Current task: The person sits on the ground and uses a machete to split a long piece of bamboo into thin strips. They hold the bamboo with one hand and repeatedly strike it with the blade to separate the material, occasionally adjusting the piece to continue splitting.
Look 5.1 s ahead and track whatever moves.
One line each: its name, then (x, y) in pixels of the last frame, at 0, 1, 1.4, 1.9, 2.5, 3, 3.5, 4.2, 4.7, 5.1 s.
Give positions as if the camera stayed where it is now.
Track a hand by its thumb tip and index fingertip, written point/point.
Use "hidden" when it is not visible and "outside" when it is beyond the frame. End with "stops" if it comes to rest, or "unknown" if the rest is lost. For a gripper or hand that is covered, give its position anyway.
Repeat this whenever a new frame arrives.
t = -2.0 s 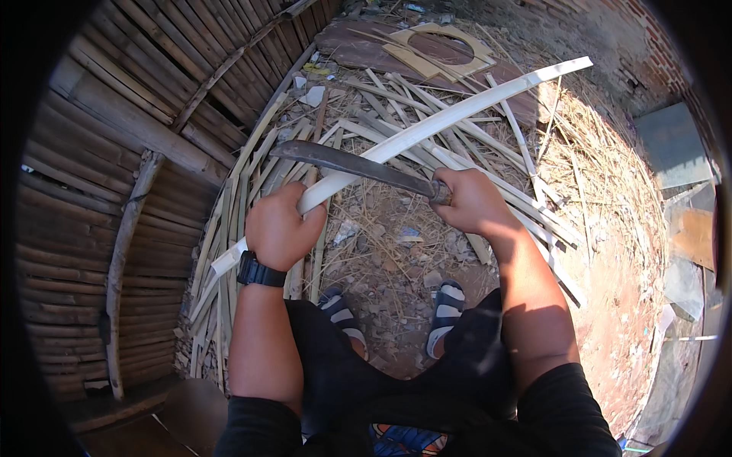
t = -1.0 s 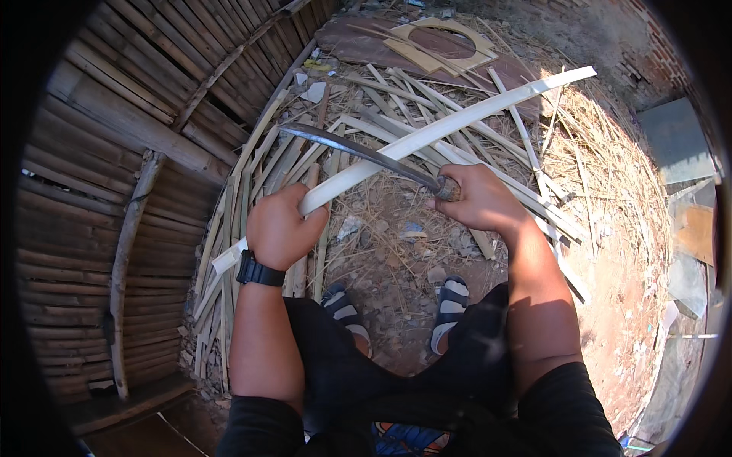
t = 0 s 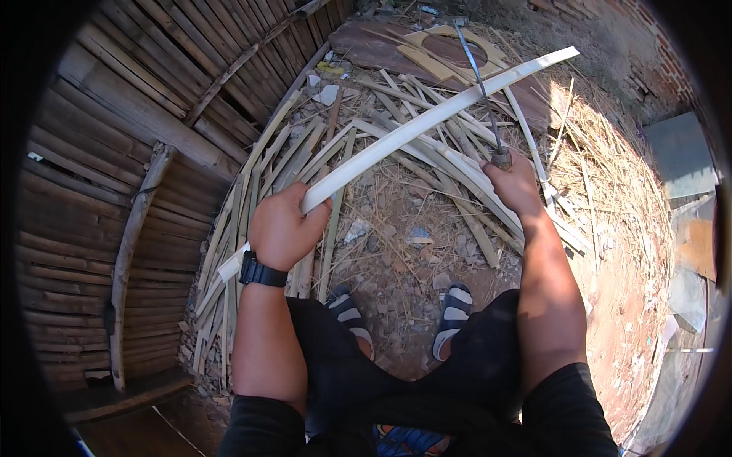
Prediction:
machete: (482, 89) (479, 100) (477, 99) (474, 100) (401, 143) (381, 148) (381, 134) (491, 98) (471, 92) (451, 109)
pale white bamboo strip: (406, 134) (407, 148) (402, 141) (404, 145) (397, 159) (407, 129) (403, 121) (405, 139) (395, 123) (400, 132)
left hand: (326, 202)/(309, 202) (329, 205)/(312, 207) (325, 203)/(308, 208) (327, 202)/(308, 204) (326, 206)/(310, 206) (328, 197)/(314, 197) (335, 201)/(318, 204) (345, 208)/(322, 207) (338, 203)/(316, 206) (338, 204)/(315, 207)
right hand: (478, 168)/(484, 165) (477, 169)/(485, 161) (475, 168)/(481, 159) (476, 172)/(481, 157) (449, 199)/(450, 178) (439, 198)/(444, 186) (442, 188)/(448, 172) (483, 162)/(492, 158) (476, 164)/(483, 161) (478, 170)/(484, 160)

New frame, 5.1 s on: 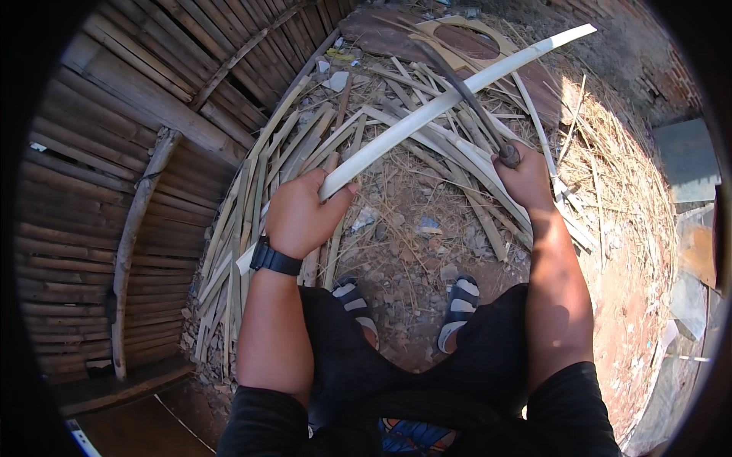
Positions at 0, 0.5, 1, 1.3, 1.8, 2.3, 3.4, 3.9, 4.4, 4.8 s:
machete: (469, 98) (514, 85) (519, 88) (413, 136) (458, 108) (454, 106) (619, 122) (571, 87) (543, 99) (533, 126)
pale white bamboo strip: (417, 119) (414, 111) (416, 127) (422, 130) (418, 109) (412, 121) (468, 84) (444, 125) stops
left hand: (352, 189)/(328, 192) (346, 184)/(327, 190) (347, 187)/(323, 190) (355, 191)/(331, 195) (343, 176)/(317, 181) (341, 180)/(318, 183) (466, 182)/(436, 156) (262, 294)/(248, 289) (281, 340)/(253, 338) (304, 348)/(284, 341)
right hand: (494, 162)/(501, 152) (504, 153)/(511, 151) (504, 152)/(513, 157) (475, 177)/(477, 159) (478, 175)/(486, 172) (471, 173)/(474, 163) (570, 143)/(573, 150) (545, 140)/(548, 148) (536, 163)/(540, 167) (534, 180)/(540, 187)

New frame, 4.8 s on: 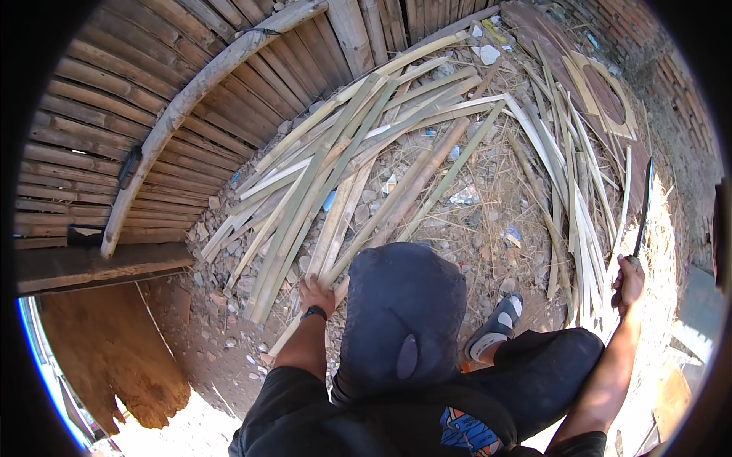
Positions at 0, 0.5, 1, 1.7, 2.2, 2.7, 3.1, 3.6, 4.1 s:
machete: (644, 217) (637, 212) (634, 211) (628, 210) (629, 212) (630, 168) (548, 115) (574, 117) (581, 115)
tan and green bamboo strip: (311, 179) (311, 179) (311, 179) (322, 179) (301, 180) (411, 180) (465, 179) (447, 140) (435, 117)
left hand: (330, 292)/(312, 275) (326, 289)/(302, 274) (287, 272)/(258, 264) (293, 276)/(277, 271) (245, 253)/(232, 251) (312, 206)/(285, 194) (483, 199)/(440, 173) unknown
right hand: (622, 257)/(622, 264) (618, 254)/(617, 263) (616, 255)/(615, 262) (613, 253)/(615, 263) (611, 254)/(612, 260) (602, 233)/(601, 238) (535, 226)/(536, 191) (543, 201)/(543, 182) (541, 202)/(544, 200)

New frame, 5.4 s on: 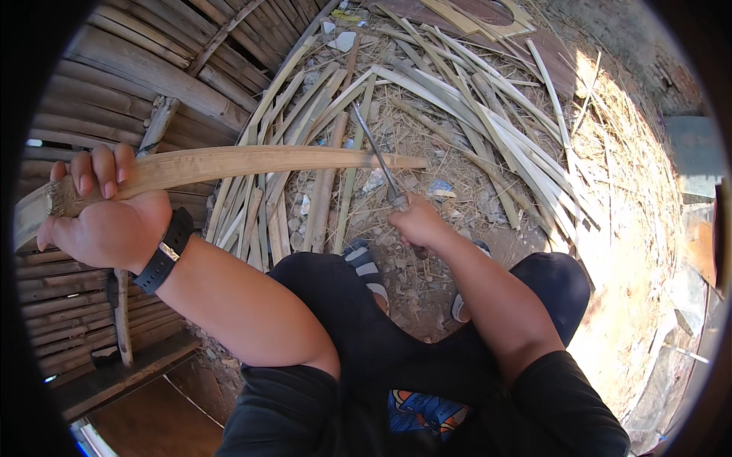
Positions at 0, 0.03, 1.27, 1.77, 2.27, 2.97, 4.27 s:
machete: (377, 157) (358, 159) (337, 165) (318, 150) (344, 152) (409, 186) (375, 171)
tan and green bamboo strip: (246, 160) (246, 164) (262, 163) (263, 164) (262, 183) (261, 213) (259, 189)
left hand: (41, 245)/(64, 170) (42, 243)/(65, 170) (41, 245)/(62, 182) (48, 198)/(59, 189) unknown
right hand: (390, 218)/(395, 207) (385, 220)/(390, 209) (362, 234)/(366, 219) (364, 213)/(366, 187) (372, 229)/(370, 220) (410, 234)/(411, 231) (376, 226)/(378, 214)

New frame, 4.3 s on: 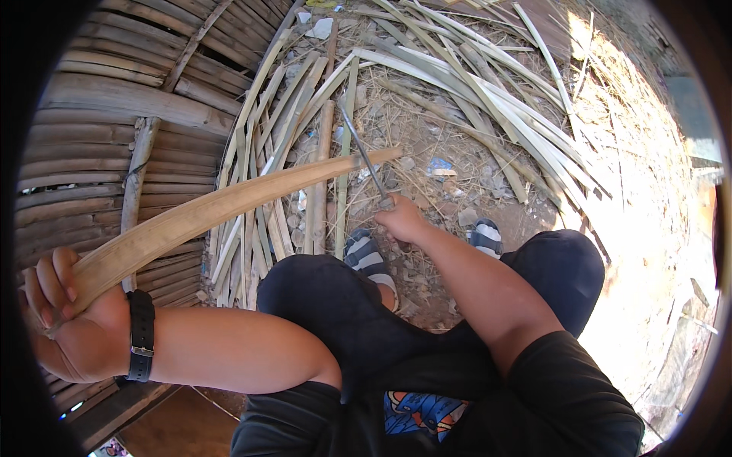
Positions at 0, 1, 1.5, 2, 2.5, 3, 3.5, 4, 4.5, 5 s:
machete: (366, 158) (373, 165) (373, 165) (374, 165) (388, 178) (369, 164) (385, 173) (375, 169) (392, 172) (354, 157)
right hand: (372, 215)/(375, 202) (382, 217)/(385, 207) (379, 220)/(383, 208) (383, 222)/(386, 210) (388, 224)/(394, 216) (373, 222)/(378, 216) (386, 220)/(394, 214) (383, 223)/(390, 209) (388, 215)/(393, 207) (378, 217)/(374, 211)

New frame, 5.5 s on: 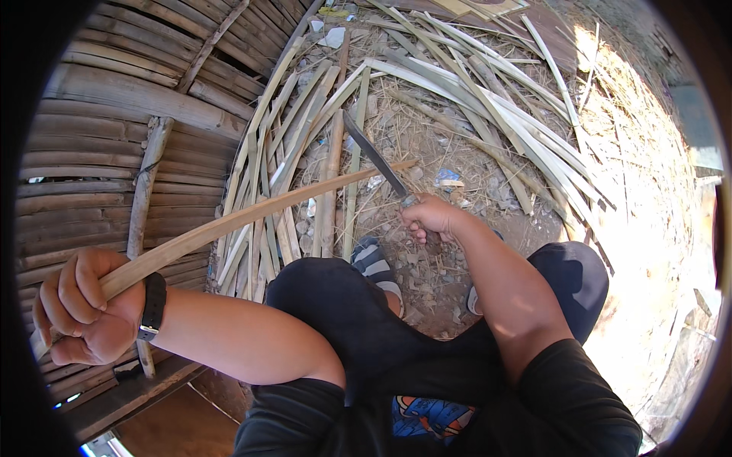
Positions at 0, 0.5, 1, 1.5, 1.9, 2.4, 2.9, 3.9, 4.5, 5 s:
machete: (380, 163) (400, 167) (389, 162) (394, 164) (336, 154) (335, 158) (369, 158) (392, 163) (370, 154) (370, 155)
left hand: (56, 358)/(64, 344) (63, 366)/(69, 356) (60, 366)/(69, 359) (58, 356)/(55, 343) unknown
right hand: (396, 222)/(398, 215) (407, 220)/(412, 218) (395, 218)/(398, 215) (396, 220)/(400, 218) (380, 205)/(383, 182) (379, 196)/(390, 168) (396, 210)/(402, 194) (404, 214)/(409, 205) (389, 214)/(391, 203) (390, 214)/(391, 207)

